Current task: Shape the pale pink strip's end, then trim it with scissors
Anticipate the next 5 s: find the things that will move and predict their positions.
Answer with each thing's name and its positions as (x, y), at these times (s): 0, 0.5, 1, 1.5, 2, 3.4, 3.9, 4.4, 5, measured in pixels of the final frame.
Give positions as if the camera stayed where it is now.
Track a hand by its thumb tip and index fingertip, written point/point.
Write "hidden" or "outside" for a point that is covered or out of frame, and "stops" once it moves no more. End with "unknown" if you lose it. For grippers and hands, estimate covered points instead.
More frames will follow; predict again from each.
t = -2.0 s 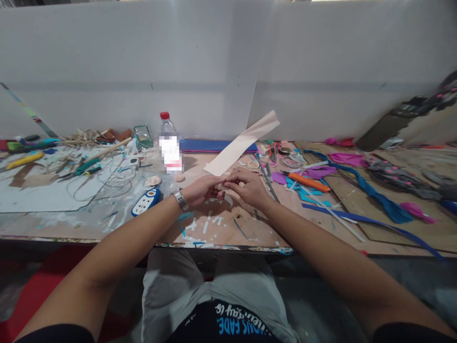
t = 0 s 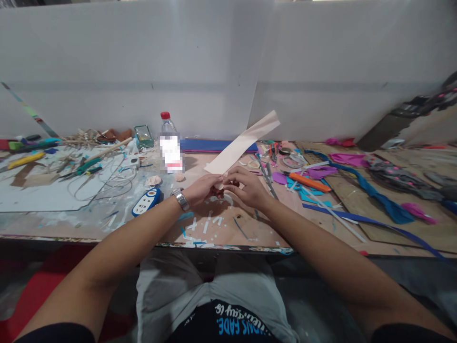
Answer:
left hand: (226, 179)/(225, 185) (228, 179)/(226, 184) (227, 177)/(229, 184) (232, 193)/(232, 186) (227, 188)/(228, 187) (230, 181)/(226, 175) (230, 180)/(226, 176) (229, 180)/(224, 178) (227, 182)/(222, 168)
right hand: (224, 187)/(223, 186) (225, 185)/(224, 185) (225, 184)/(224, 181) (225, 183)/(225, 182) (226, 183)/(225, 181) stops

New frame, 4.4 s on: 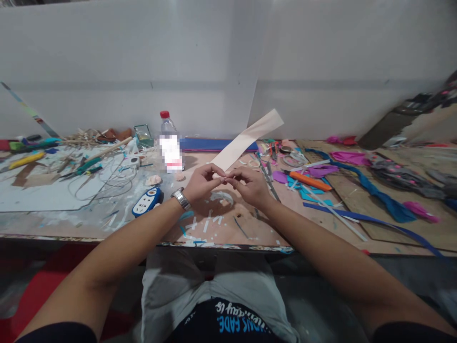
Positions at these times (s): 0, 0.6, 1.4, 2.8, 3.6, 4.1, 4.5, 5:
small pale pink paper flower bud: (218, 176) (221, 174) (230, 176) (234, 178) (234, 178) (233, 177) stops
left hand: (228, 179)/(224, 177) (227, 181)/(221, 167) (229, 181)/(224, 177) stops

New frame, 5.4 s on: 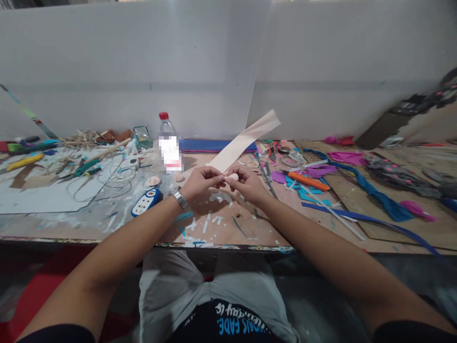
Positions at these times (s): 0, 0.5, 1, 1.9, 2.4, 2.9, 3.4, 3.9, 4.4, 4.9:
left hand: (227, 178)/(223, 178) (228, 180)/(225, 180) (227, 180)/(224, 183) (228, 180)/(224, 184) (227, 179)/(224, 183) (228, 180)/(224, 184) (227, 179)/(223, 189) stops

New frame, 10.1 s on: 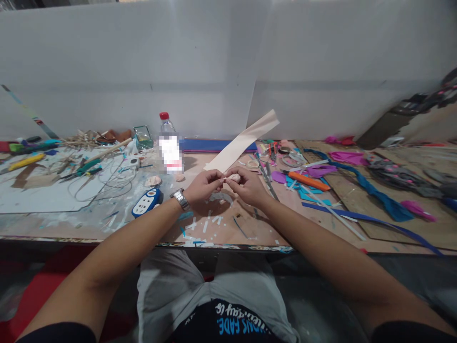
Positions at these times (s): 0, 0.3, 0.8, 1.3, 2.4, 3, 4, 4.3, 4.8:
small pale pink paper flower bud: (233, 177) (234, 178) (233, 178) (232, 178) (233, 178) (226, 171) (160, 182) (157, 176) (157, 176)
left hand: (228, 179)/(223, 184) (228, 179)/(223, 185) (228, 181)/(223, 186) (226, 181)/(221, 186) (226, 183)/(221, 188) (224, 200)/(223, 202) stops
right hand: (227, 180)/(226, 178) (226, 180)/(225, 178) (226, 181)/(224, 179) (226, 181)/(224, 178) (225, 180)/(226, 178) (220, 170)/(227, 168) (163, 183)/(159, 181) (204, 163)/(205, 159) (214, 173)/(216, 172)

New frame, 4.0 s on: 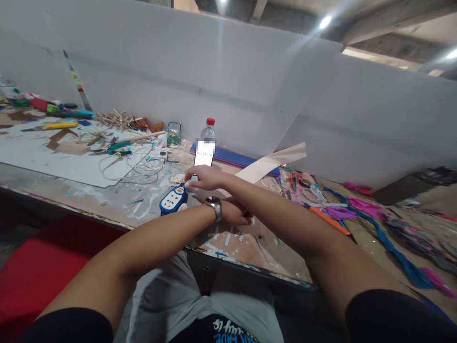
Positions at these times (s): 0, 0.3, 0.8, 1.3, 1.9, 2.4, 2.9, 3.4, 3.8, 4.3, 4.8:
wide pale pink paper strip: (266, 165) (266, 165) (266, 165) (266, 164) (270, 161) (260, 168) (268, 186) (259, 212) (250, 226) (246, 220) (242, 238)
left hand: (248, 221)/(247, 220) (251, 222)/(247, 222) (250, 220)/(246, 220) (250, 219)/(246, 219) (252, 207)/(254, 198) (244, 196)/(240, 194) (246, 185)/(245, 183) (253, 206)/(252, 198) (246, 211)/(257, 204) (242, 197)/(254, 179) (253, 211)/(259, 202)
right hand: (191, 184)/(187, 181) (230, 175)/(231, 171) (236, 187)/(237, 186) (234, 184)/(236, 182) (246, 166)/(246, 166) (259, 171)/(257, 171) (261, 209)/(255, 205) (255, 250)/(251, 253) (261, 230)/(256, 221) (276, 199)/(272, 196) (273, 198)/(267, 193)

